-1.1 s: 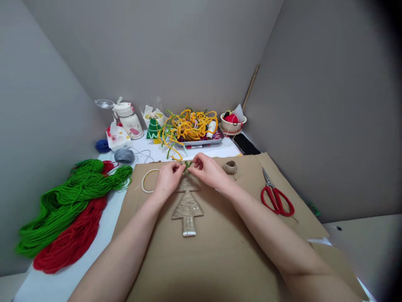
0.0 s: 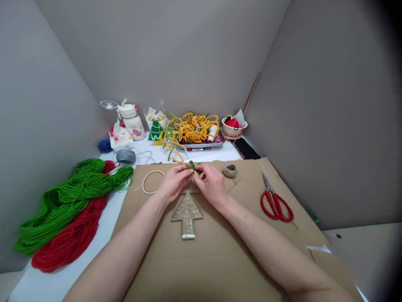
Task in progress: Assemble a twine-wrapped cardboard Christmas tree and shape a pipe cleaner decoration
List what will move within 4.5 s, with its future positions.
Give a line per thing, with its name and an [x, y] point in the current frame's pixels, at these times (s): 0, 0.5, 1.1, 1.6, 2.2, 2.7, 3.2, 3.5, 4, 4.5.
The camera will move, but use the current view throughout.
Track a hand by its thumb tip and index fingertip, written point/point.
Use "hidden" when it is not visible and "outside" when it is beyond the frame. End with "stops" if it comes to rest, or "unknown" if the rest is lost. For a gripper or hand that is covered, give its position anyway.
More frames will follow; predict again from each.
right hand: [197, 173]/[195, 171] [197, 170]/[198, 161] [199, 167]/[202, 172] [197, 169]/[202, 172] [197, 169]/[199, 173] [200, 167]/[202, 173] [199, 168]/[200, 173] [199, 167]/[196, 167] [199, 171]/[200, 173] [200, 173]/[203, 172]

